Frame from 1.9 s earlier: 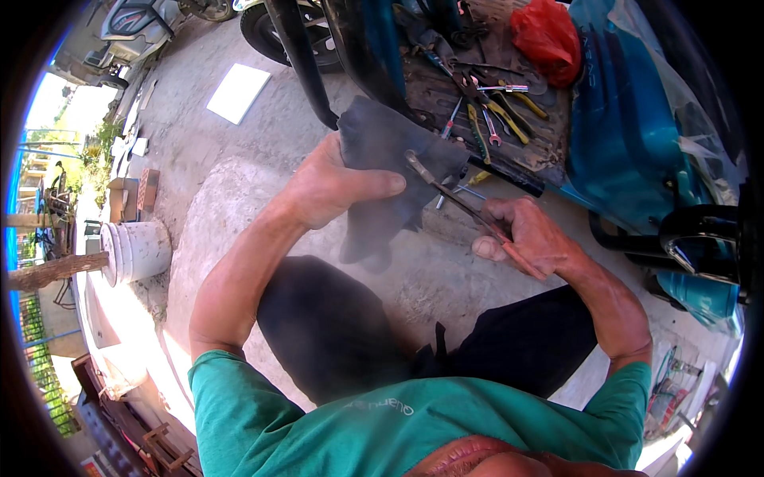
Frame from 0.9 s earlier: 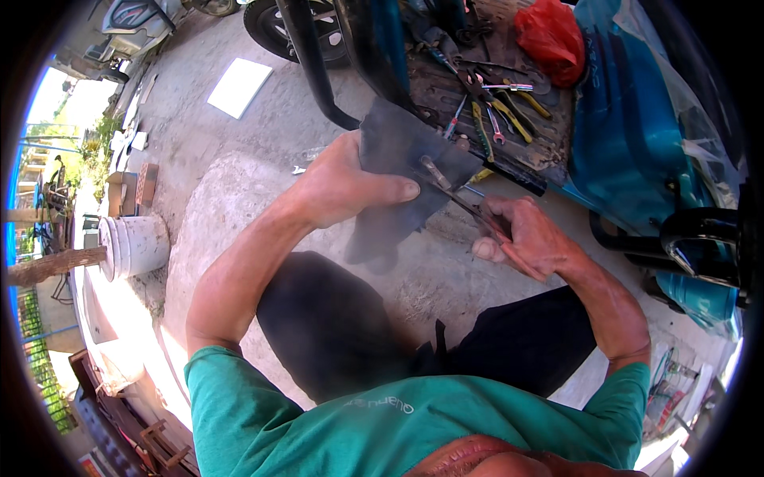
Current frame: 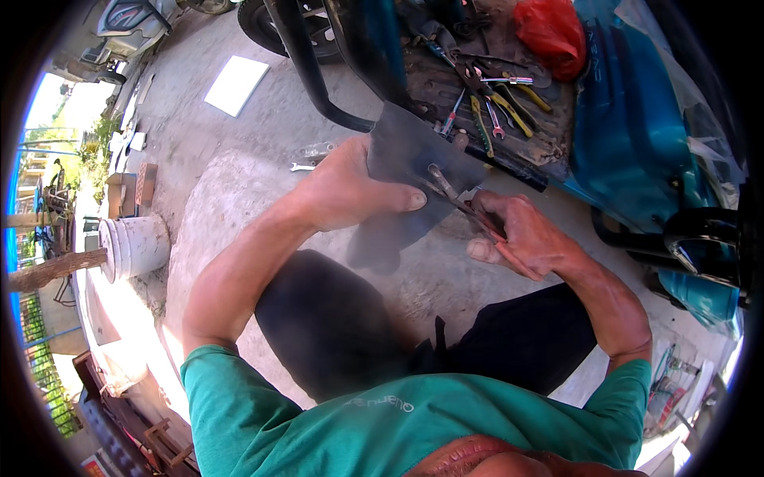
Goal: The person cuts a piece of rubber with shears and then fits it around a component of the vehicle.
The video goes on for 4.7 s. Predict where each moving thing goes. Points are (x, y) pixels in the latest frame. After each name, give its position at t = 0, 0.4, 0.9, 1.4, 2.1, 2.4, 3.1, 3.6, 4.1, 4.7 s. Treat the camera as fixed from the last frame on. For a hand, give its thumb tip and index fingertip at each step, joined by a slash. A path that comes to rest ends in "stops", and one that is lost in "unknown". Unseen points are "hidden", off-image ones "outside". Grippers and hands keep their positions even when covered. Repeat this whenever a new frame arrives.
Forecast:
dark gray rubber inner tube piece with valve stem: (406, 175) (408, 177) (391, 165) (383, 159) (379, 160) (391, 172) (394, 172) (396, 178) (400, 182) (397, 194)
metal shears with orange handles: (472, 215) (472, 217) (478, 212) (479, 211) (478, 215) (478, 221) (479, 220) (476, 223) (467, 220) (461, 237)
left hand: (416, 196)/(425, 165) (415, 198)/(426, 164) (405, 183)/(413, 142) (392, 177)/(399, 139) (390, 179)/(398, 139) (401, 190)/(411, 157) (406, 193)/(416, 159) (404, 199)/(415, 161) (407, 206)/(417, 170) (393, 224)/(406, 176)
right hand: (466, 256)/(487, 229) (465, 256)/(486, 231) (473, 253)/(501, 228) (478, 253)/(500, 239) (474, 255)/(508, 245) (472, 259)/(504, 245) (469, 259)/(503, 247) (468, 260)/(503, 250) (462, 263)/(497, 238) (463, 280)/(504, 255)

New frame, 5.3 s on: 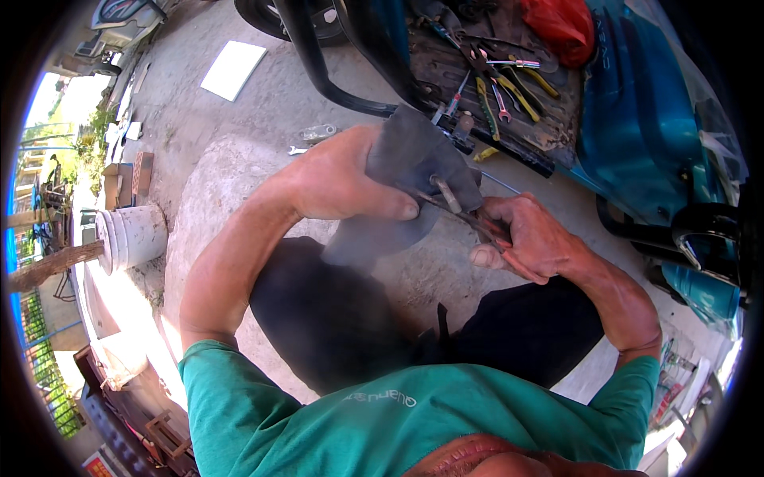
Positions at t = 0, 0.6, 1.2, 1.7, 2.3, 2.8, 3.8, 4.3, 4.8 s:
metal shears with orange handles: (470, 222) (466, 220) (467, 228) (463, 222) (466, 228) (467, 222) (469, 203) (474, 204) (469, 200)
left hand: (407, 214)/(424, 158) (407, 219)/(425, 164) (408, 225)/(424, 174) (411, 213)/(431, 172) (409, 224)/(425, 172) (424, 226)/(438, 175) (428, 205)/(431, 177) (428, 200)/(426, 176) (434, 207)/(437, 176)
right hand: (468, 267)/(496, 236) (467, 266)/(492, 232) (467, 269)/(492, 241) (462, 265)/(484, 231) (464, 268)/(488, 241) (462, 263)/(496, 241) (460, 245)/(491, 215) (465, 247)/(497, 225) (457, 241)/(488, 202)

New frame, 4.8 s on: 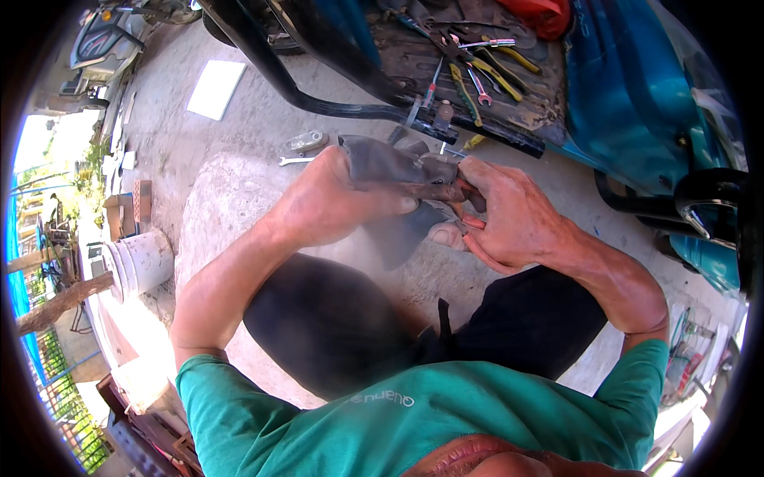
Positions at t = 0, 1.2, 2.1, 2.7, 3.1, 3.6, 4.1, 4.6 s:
dark gray rubber inner tube piece with valve stem: (392, 176) (399, 171) (401, 172) (370, 146) (360, 127) (378, 117) (371, 107) (375, 99)
metal shears with orange handles: (448, 194) (455, 197) (453, 191) (463, 181) (482, 173) (477, 166) (470, 172) (477, 169)
left hand: (409, 208)/(409, 175) (414, 197)/(418, 174) (331, 161)/(418, 159) (340, 119)/(365, 113) (327, 101)/(362, 95) (361, 123)/(380, 99) (375, 119)/(383, 95) (393, 131)/(393, 84)
right hand: (438, 239)/(470, 193) (434, 236)/(471, 198) (452, 222)/(477, 177) (465, 222)/(490, 180) (455, 212)/(480, 185) (460, 196)/(471, 190) (449, 204)/(477, 197) (454, 202)/(470, 198)

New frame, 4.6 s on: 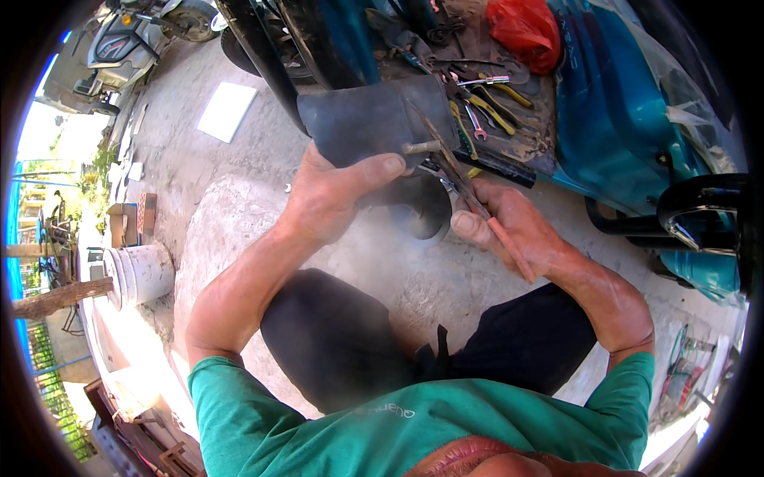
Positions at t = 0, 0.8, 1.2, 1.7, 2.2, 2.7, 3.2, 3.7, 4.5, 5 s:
dark gray rubber inner tube piece with valve stem: (383, 134) (386, 131) (383, 131) (376, 123) (380, 123) (382, 122) (382, 124) (389, 140) (396, 150) (397, 164)
metal shears with orange handles: (470, 197) (470, 192) (472, 194) (466, 189) (466, 189) (468, 187) (471, 190) (471, 196) (471, 203) (462, 213)
left hand: (398, 162)/(399, 121) (405, 154)/(407, 130) (401, 151)/(403, 128) (397, 140)/(398, 123) (399, 142)/(401, 123) (402, 140)/(402, 123) (402, 143)/(402, 123) (405, 164)/(406, 135) (408, 181)/(408, 144) (401, 201)/(408, 162)
right hand: (449, 225)/(464, 224) (445, 210)/(465, 217) (443, 210)/(463, 216) (447, 208)/(467, 226) (446, 206)/(457, 225) (447, 204)/(459, 223) (448, 205)/(463, 225) (445, 216)/(463, 219) (444, 227)/(468, 222) (444, 246)/(478, 235)

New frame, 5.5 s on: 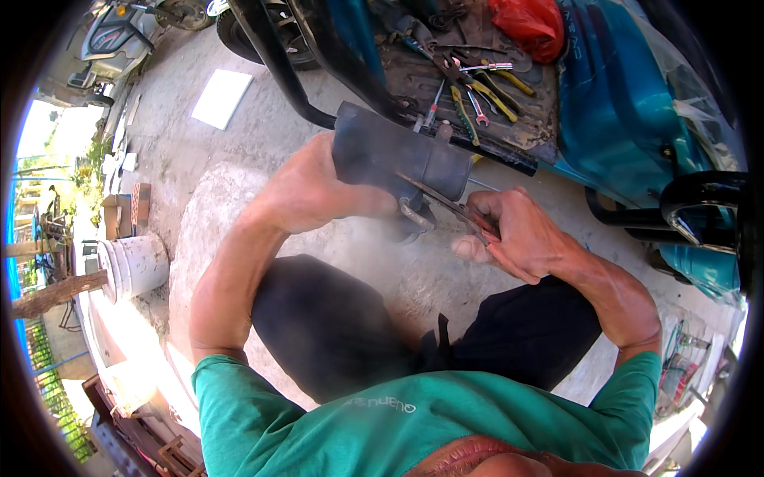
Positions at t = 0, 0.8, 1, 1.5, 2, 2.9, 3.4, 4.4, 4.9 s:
dark gray rubber inner tube piece with valve stem: (398, 166) (400, 188) (390, 197) (394, 210) (391, 151) (403, 126) (408, 134) (398, 139) (401, 146)
metal shears with orange handles: (466, 218) (458, 235) (452, 243) (450, 246) (463, 192) (458, 185) (460, 190) (455, 195) (456, 197)
left hand: (392, 210)/(398, 155) (387, 238)/(402, 172) (373, 249)/(393, 184) (376, 253)/(393, 205) (348, 142)/(334, 108) (399, 136)/(410, 132) (406, 152)/(411, 143) (392, 162)/(396, 140) (391, 176)/(395, 158)
right hand: (448, 253)/(494, 235) (447, 269)/(484, 251) (446, 286)/(488, 255) (442, 280)/(470, 254) (450, 207)/(464, 236) (433, 214)/(451, 193) (436, 215)/(458, 205) (438, 228)/(463, 208) (447, 234)/(465, 202)

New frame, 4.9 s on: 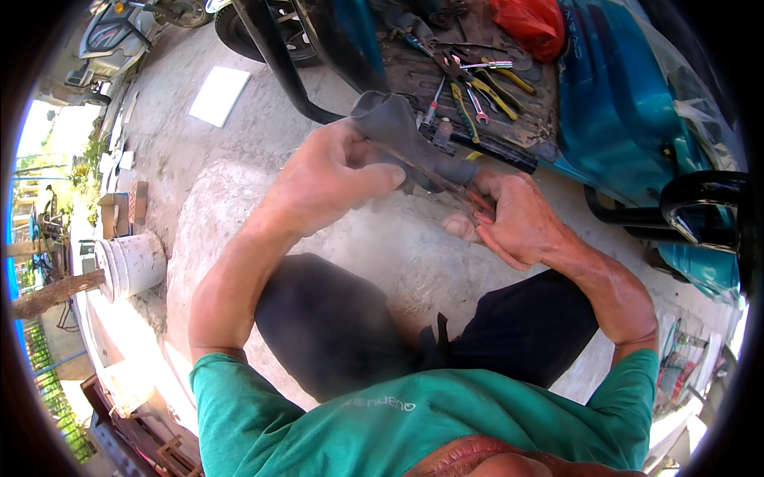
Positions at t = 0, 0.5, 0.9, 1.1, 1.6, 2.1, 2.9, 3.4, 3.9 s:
dark gray rubber inner tube piece with valve stem: (405, 143) (392, 137) (397, 138) (397, 138) (397, 133) (402, 126) (408, 126) (414, 134) (428, 148)
metal shears with orange handles: (458, 194) (460, 198) (462, 200) (460, 196) (462, 189) (464, 189) (458, 194) (452, 197) (453, 210)
left hand: (394, 173)/(398, 155) (379, 168)/(378, 141) (385, 171)/(380, 142) (392, 155)/(386, 130) (381, 143)/(397, 113) (393, 160)/(397, 108) (389, 174)/(393, 132) (397, 191)/(412, 134) (406, 214)/(426, 143)
right hand: (450, 232)/(467, 200) (453, 235)/(474, 199) (451, 236)/(467, 202) (450, 238)/(472, 215) (443, 222)/(473, 215) (451, 223)/(492, 202) (447, 231)/(475, 214) (441, 239)/(474, 216) (445, 254)/(473, 226)

